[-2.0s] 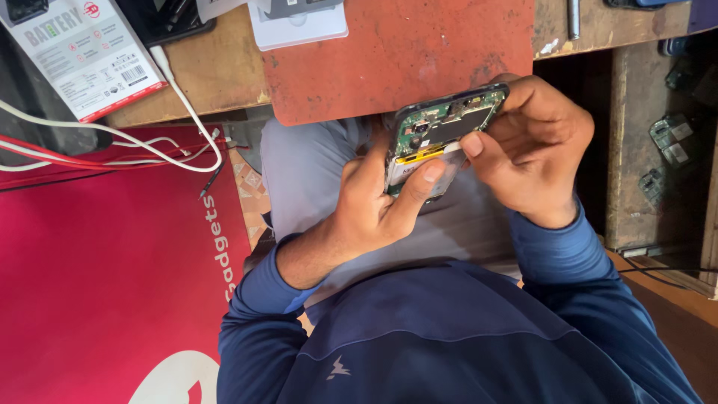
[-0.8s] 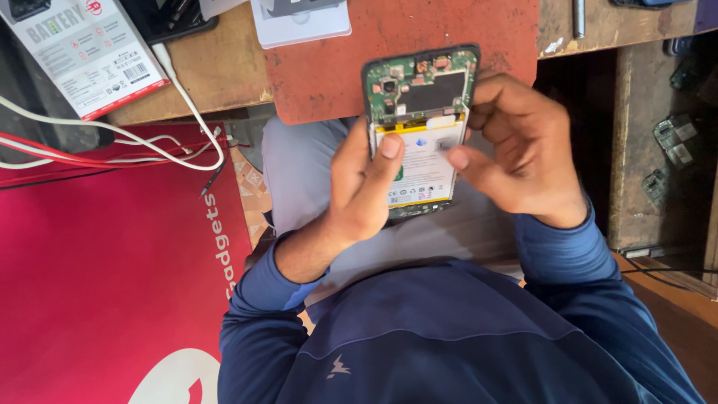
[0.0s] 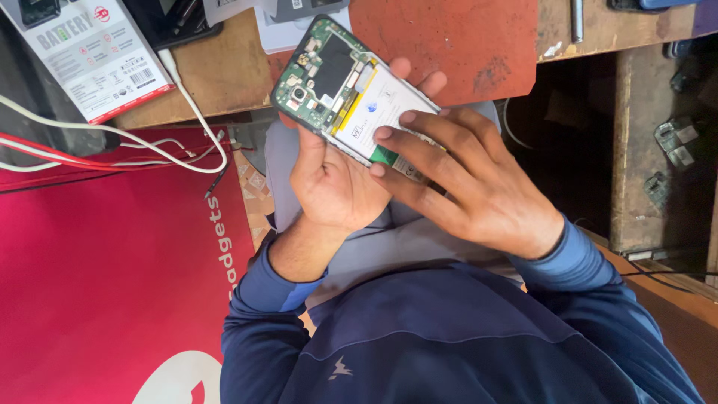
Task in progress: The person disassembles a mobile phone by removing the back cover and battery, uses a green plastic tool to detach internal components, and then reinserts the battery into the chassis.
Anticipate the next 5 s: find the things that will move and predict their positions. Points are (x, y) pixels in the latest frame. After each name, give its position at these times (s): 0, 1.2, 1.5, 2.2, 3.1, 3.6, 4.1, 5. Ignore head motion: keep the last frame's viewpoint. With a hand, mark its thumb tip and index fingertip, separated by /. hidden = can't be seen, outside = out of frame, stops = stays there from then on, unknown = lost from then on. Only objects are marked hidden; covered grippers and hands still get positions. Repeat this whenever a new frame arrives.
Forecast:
opened Oppo smartphone: (365, 107) (361, 211) (367, 176) (379, 156) (386, 228) (388, 229) (388, 223) (387, 192)
left hand: (296, 114)/(366, 53) (346, 283)/(332, 224) (345, 192)/(322, 145) (403, 185)/(373, 143) (403, 276)/(385, 237) (396, 285)/(386, 231) (376, 276)/(382, 225) (410, 233)/(379, 178)
right hand: (411, 189)/(383, 163) (422, 221)/(425, 217) (418, 198)/(414, 175) (433, 181)/(437, 177) (432, 248)/(451, 229) (429, 247)/(447, 232) (431, 240)/(446, 227) (430, 208)/(442, 199)

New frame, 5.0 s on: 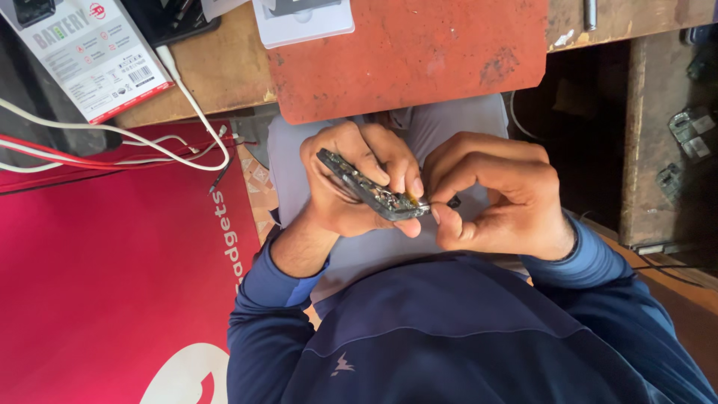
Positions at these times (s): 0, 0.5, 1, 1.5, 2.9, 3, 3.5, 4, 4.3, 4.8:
opened Oppo smartphone: (385, 191) (382, 184) (382, 175) (377, 157) (376, 152) (374, 148) (381, 147) (418, 82) (428, 78) (432, 52)
left hand: (408, 232)/(375, 177) (410, 226)/(374, 174) (405, 210)/(371, 164) (407, 191)/(371, 150) (408, 184)/(372, 144) (410, 176)/(371, 140) (373, 143)/(345, 138) (374, 130)/(377, 57) (389, 131)/(380, 64) (392, 113)/(391, 54)
right hand: (429, 207)/(441, 197) (428, 201)/(438, 193) (429, 193)/(437, 185) (426, 183)/(438, 174) (426, 181)/(438, 172) (430, 177)/(437, 170) (405, 193)/(408, 157) (432, 145)/(423, 115) (431, 143)/(423, 111) (445, 108)/(431, 86)

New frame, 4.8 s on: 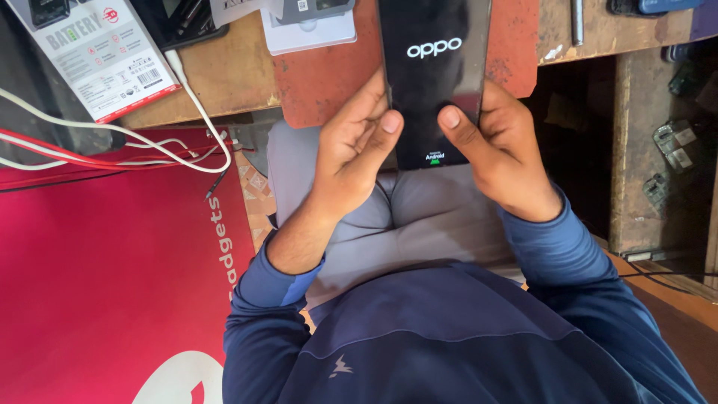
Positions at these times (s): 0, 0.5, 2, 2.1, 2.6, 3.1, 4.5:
opened Oppo smartphone: (434, 62) (436, 56) (471, 46) (458, 57) (442, 102) (441, 124) (477, 45)
left hand: (396, 117)/(395, 63) (399, 119)/(403, 63) (421, 145)/(411, 75) (418, 146)/(409, 75) (415, 202)/(298, 75) (427, 184)/(400, 159) (408, 154)/(376, 65)
right hand: (446, 114)/(432, 94) (441, 118)/(436, 73) (469, 109)/(468, 71) (462, 117)/(459, 83) (508, 103)/(491, 80) (465, 115)/(460, 110) (470, 106)/(479, 79)

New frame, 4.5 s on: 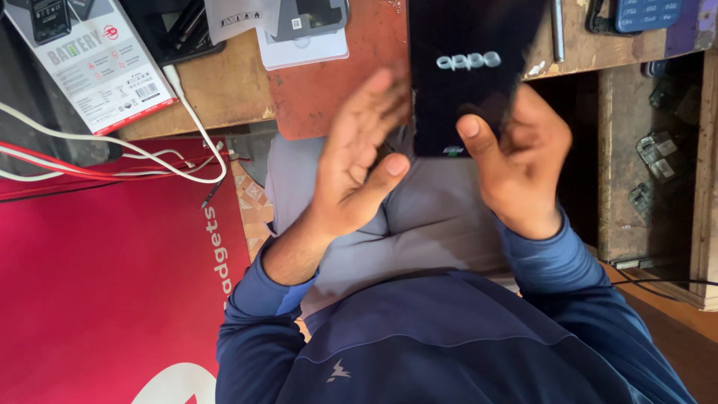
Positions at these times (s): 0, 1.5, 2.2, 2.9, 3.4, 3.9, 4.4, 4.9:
opened Oppo smartphone: (466, 62) (438, 69) (444, 79) (419, 105) (416, 127) (453, 117) (445, 126) (442, 124)
left hand: (403, 163)/(372, 81) (400, 137)/(403, 84) (407, 144)/(409, 85) (406, 198)/(415, 87) (403, 170)/(460, 130) (428, 160)/(448, 125) (431, 159)/(448, 127) (428, 160)/(444, 129)
right hand: (461, 118)/(468, 93) (448, 122)/(456, 77) (457, 122)/(467, 85) (428, 190)/(439, 133) (445, 137)/(444, 116) (481, 114)/(485, 100) (492, 92)/(477, 98) (508, 93)/(479, 81)

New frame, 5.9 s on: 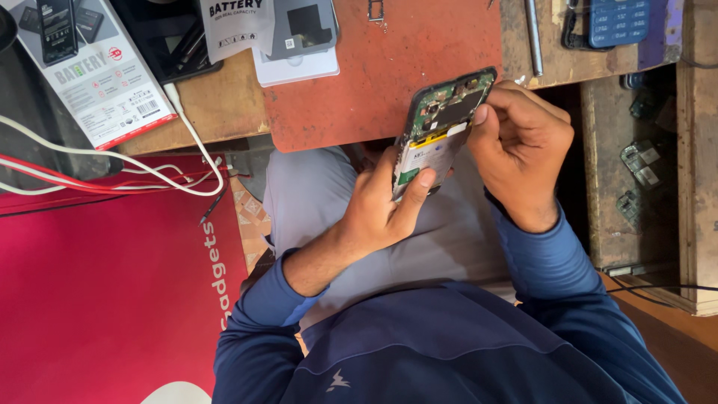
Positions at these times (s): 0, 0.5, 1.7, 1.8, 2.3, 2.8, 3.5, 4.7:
opened Oppo smartphone: (438, 135) (444, 140) (448, 149) (448, 149) (429, 133) (399, 108) (427, 101) (466, 70)
grey phone back cover: (301, 22) (301, 22) (301, 22) (301, 22) (301, 22) (301, 22) (301, 22) (282, 16)
left hand: (428, 175)/(424, 151) (432, 176)/(437, 131) (436, 187)/(429, 162) (436, 189)/(429, 165) (417, 167)/(435, 132) (371, 139)/(395, 110) (410, 168)/(416, 126) (271, 1)/(249, 7)
right hand: (479, 104)/(474, 93) (496, 101)/(492, 115) (502, 106)/(497, 117) (498, 108)/(497, 118) (523, 112)/(488, 90) (443, 135)/(431, 109) (459, 116)/(457, 111) (500, 70)/(487, 77)

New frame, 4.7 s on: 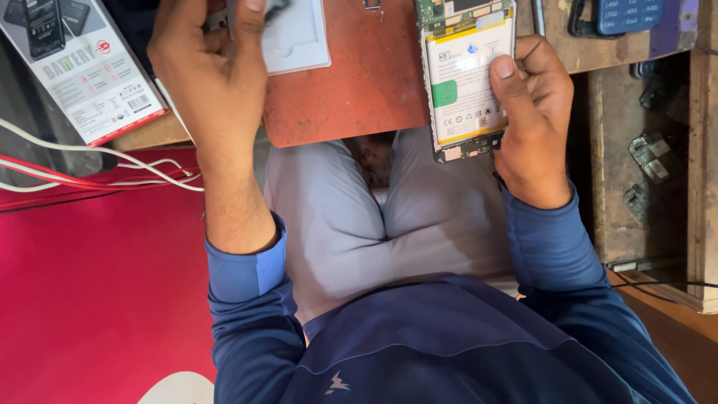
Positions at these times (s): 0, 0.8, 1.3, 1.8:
opened Oppo smartphone: (467, 62) (473, 64) (525, 39) (527, 38)
grey phone back cover: (269, 6) (301, 8) hidden hidden
white plastic battery tray: (292, 43) (293, 34) (243, 26) (242, 28)
left hand: outside (333, 11)/outside (387, 48)/(359, 16) (360, 25)/(353, 21)
right hand: (503, 62)/(490, 69) (510, 61)/(499, 71) (563, 45)/(548, 50) (571, 41)/(551, 50)

